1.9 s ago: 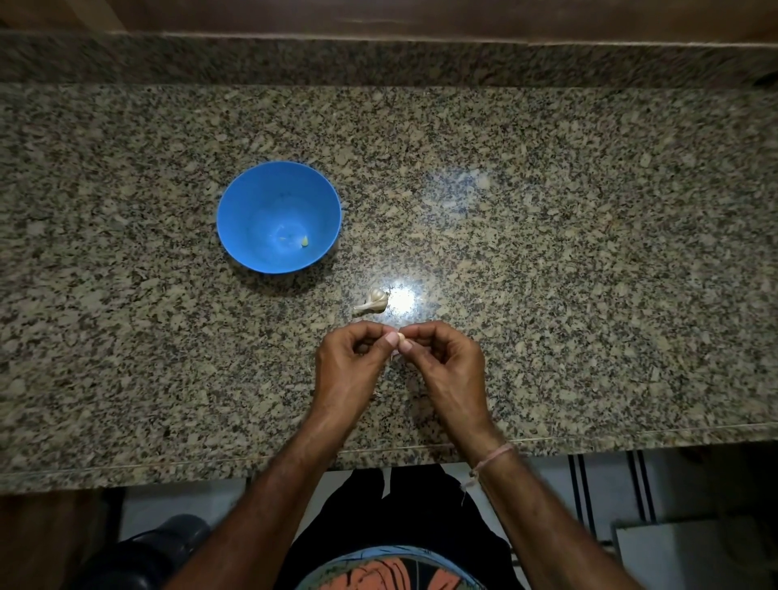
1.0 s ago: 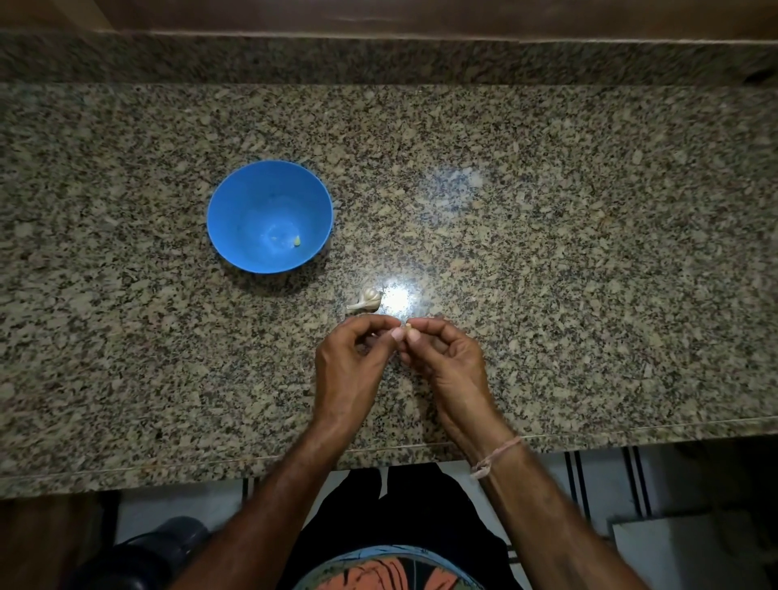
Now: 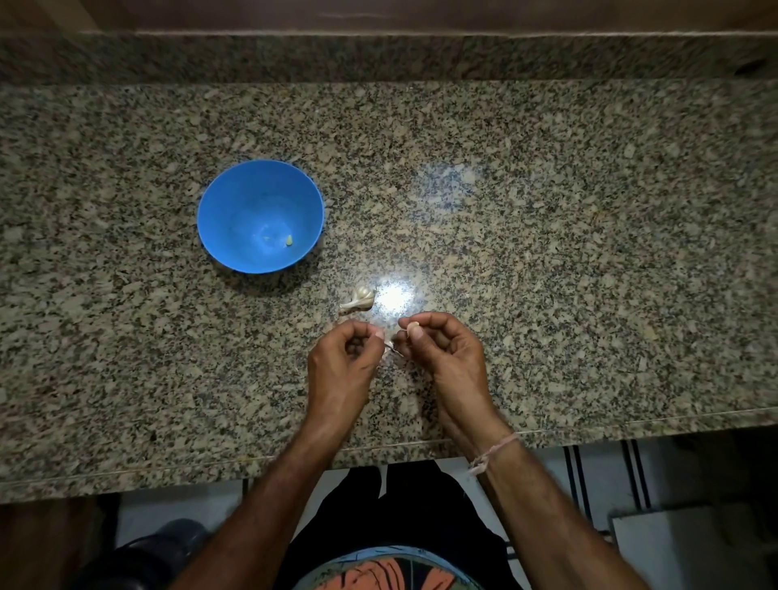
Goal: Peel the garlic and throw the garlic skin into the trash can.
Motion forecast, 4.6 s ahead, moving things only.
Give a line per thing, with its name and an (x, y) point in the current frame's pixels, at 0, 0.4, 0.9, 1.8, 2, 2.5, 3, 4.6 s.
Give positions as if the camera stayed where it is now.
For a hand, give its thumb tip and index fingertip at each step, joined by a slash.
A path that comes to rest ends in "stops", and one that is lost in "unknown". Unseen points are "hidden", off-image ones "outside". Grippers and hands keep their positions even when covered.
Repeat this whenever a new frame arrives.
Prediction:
small garlic clove: (412, 325) (415, 328) (399, 332) (398, 331) (397, 330) (395, 331) (417, 324) (312, 348)
papery garlic skin pieces: (390, 347) (389, 346) hidden hidden hidden hidden (391, 345) (361, 378)
left hand: (377, 331)/(380, 334) (377, 334)/(382, 323) (392, 333)/(386, 326) (395, 332)/(388, 325) (395, 330)/(390, 325) (387, 327)/(384, 325) (378, 330)/(377, 333) (363, 380)/(361, 368)
right hand: (411, 333)/(412, 323) (414, 336)/(411, 322) (402, 345)/(401, 331) (401, 336)/(405, 329) (402, 337)/(405, 328) (398, 338)/(402, 328) (417, 330)/(420, 316) (406, 345)/(396, 323)

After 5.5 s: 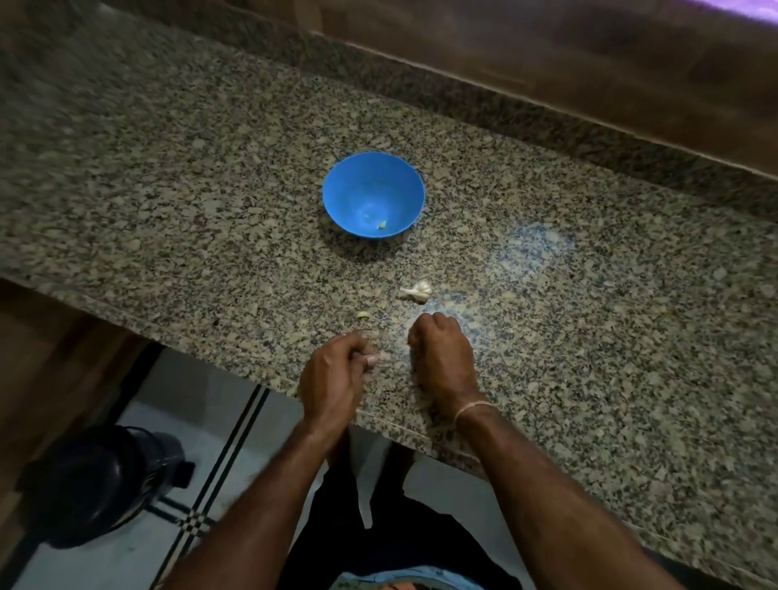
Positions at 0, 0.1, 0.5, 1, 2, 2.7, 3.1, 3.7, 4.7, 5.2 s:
small garlic clove: (362, 315) (362, 315) (362, 315) hidden hidden hidden hidden hidden (369, 309) (371, 268)
papery garlic skin pieces: (378, 356) (370, 358) (279, 384) outside hidden hidden hidden hidden hidden hidden
left hand: (368, 352)/(371, 359) (366, 354)/(364, 359) (279, 374)/(272, 381) outside (12, 537)/(10, 537) (12, 493)/(30, 485) outside (181, 421)/(183, 389) (362, 301)/(369, 297) (404, 241)/(403, 225)
right hand: (422, 340)/(414, 340) (429, 345)/(416, 346) (310, 343)/(308, 360) outside (32, 498)/(22, 501) (35, 487)/(30, 490) outside (221, 413)/(222, 389) (414, 318)/(450, 278) (418, 317)/(453, 277)

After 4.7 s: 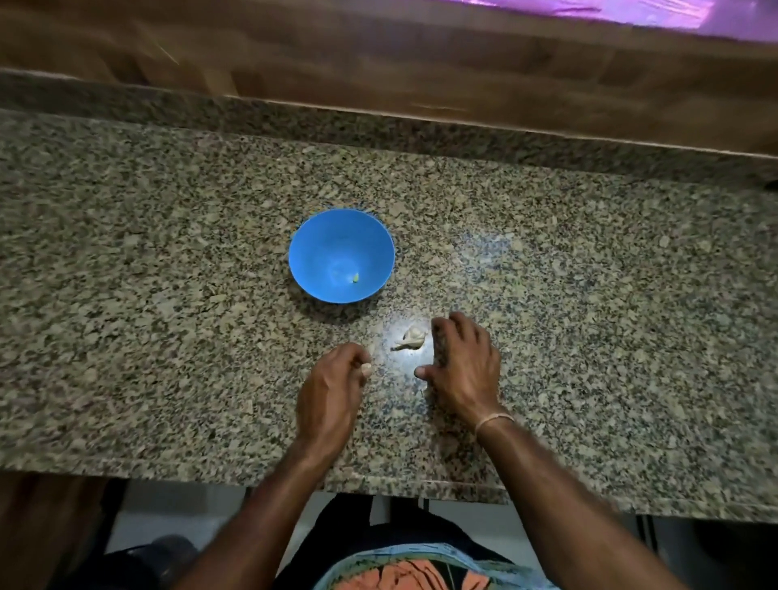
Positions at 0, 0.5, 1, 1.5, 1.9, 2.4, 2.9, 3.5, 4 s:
garlic bulb with stem: (412, 338) (412, 338) (409, 331) (433, 334) (440, 355) (411, 341) (404, 340) stops
small garlic clove: (366, 367) (356, 326) (345, 284) stops
small garlic clove: hidden hidden hidden hidden hidden (447, 370) (429, 380) (427, 393) (424, 392)
left hand: (361, 369)/(368, 365) (388, 300)/(382, 285) (415, 329)/(414, 316) (435, 336)/(432, 320) (444, 352)/(444, 341) (412, 350)/(415, 332) (422, 381)/(425, 381) (409, 387)/(400, 378) (397, 396)/(394, 380)
right hand: (415, 368)/(438, 317) (418, 364)/(440, 314) (431, 351)/(441, 315) (439, 338)/(446, 329) (454, 347)/(452, 347) (453, 375)/(452, 374) (430, 388)/(433, 383) (428, 389)/(434, 395) (426, 388)/(434, 393)

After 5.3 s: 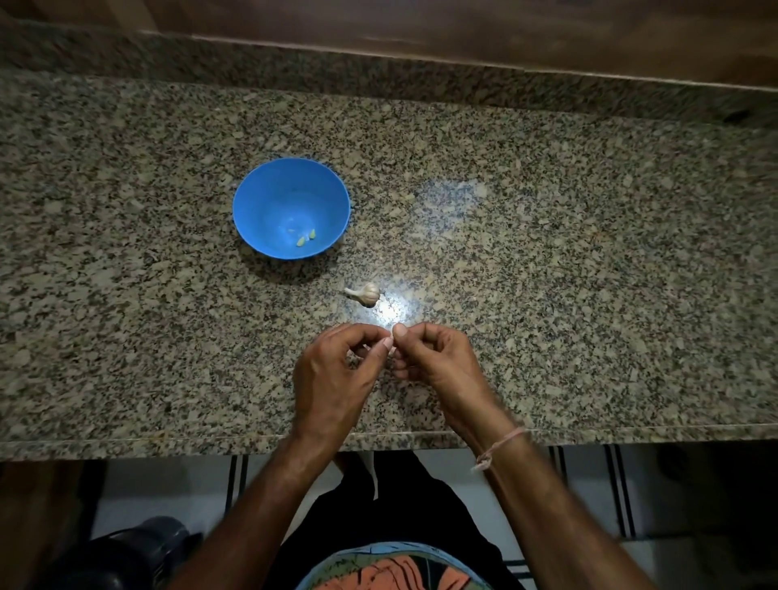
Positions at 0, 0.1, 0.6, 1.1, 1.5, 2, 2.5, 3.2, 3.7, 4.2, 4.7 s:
papery garlic skin pieces: hidden hidden hidden (360, 351) (360, 351) (360, 351) (380, 335) hidden hidden hidden hidden
right hand: (397, 330)/(393, 343) (399, 330)/(397, 344) (401, 338)/(400, 351) (397, 334)/(390, 347) (402, 329)/(401, 345) (405, 337)/(404, 339) (404, 350)/(401, 337) (400, 344)/(401, 336) (395, 339)/(396, 334) (401, 337)/(399, 333) (392, 338)/(390, 327)

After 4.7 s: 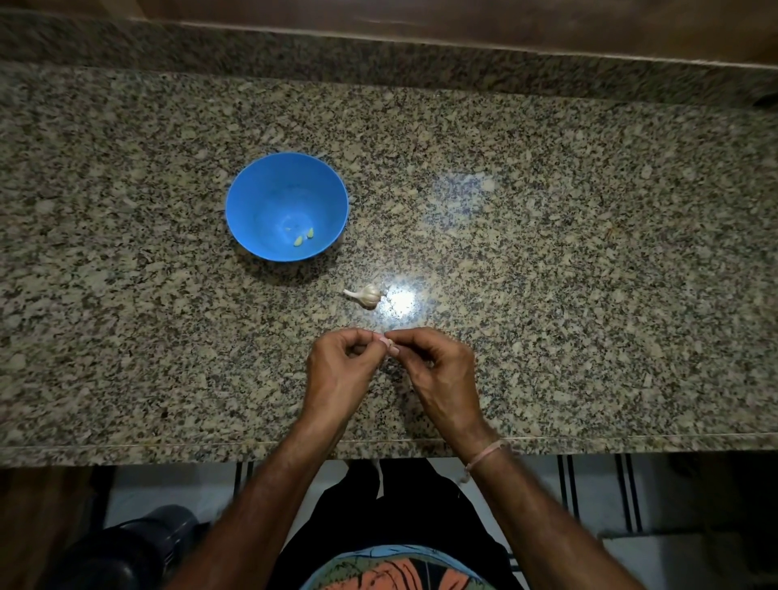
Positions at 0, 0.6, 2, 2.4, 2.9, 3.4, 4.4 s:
left hand: (384, 338)/(395, 344) (384, 336)/(394, 342) (385, 334)/(385, 346) (384, 338)/(381, 361) (383, 338)/(387, 353) (383, 331)/(398, 338) (387, 334)/(391, 355)
right hand: (392, 344)/(391, 332) (395, 343)/(391, 333) (396, 348)/(394, 340) (392, 347)/(399, 363) (390, 343)/(396, 356) stops

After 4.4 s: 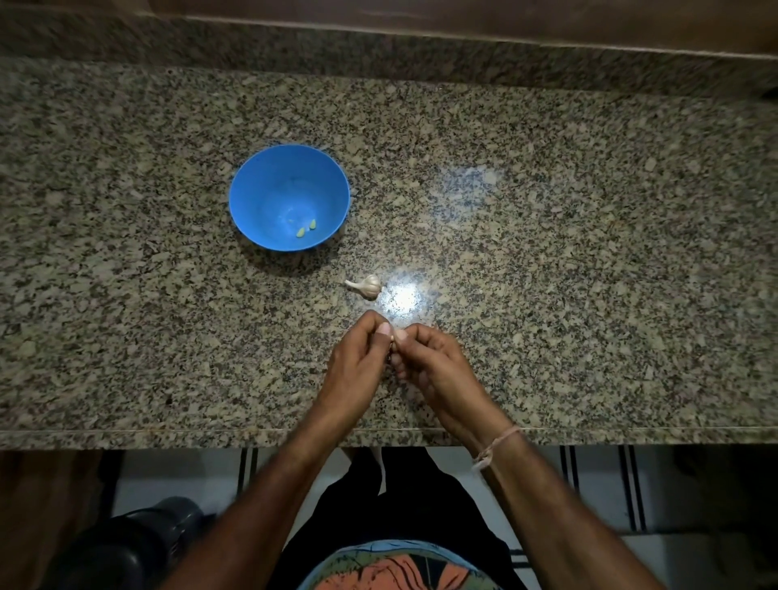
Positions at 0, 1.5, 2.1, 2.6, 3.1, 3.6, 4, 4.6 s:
small garlic clove: (393, 333) (383, 335) (389, 340) (376, 318) (395, 317) (404, 313) (386, 320) hidden
left hand: (387, 323)/(391, 344) (375, 322)/(387, 354) (384, 337)/(401, 344) (376, 315)/(389, 327) (386, 317)/(396, 331) (387, 324)/(385, 325) (382, 323)/(382, 317) (354, 354)/(344, 332)
right hand: (396, 336)/(393, 347) (388, 328)/(390, 342) (395, 334)/(393, 347) (409, 319)/(402, 309) (398, 314)/(393, 321) (407, 306)/(403, 321) (385, 313)/(383, 332) (432, 338)/(429, 321)

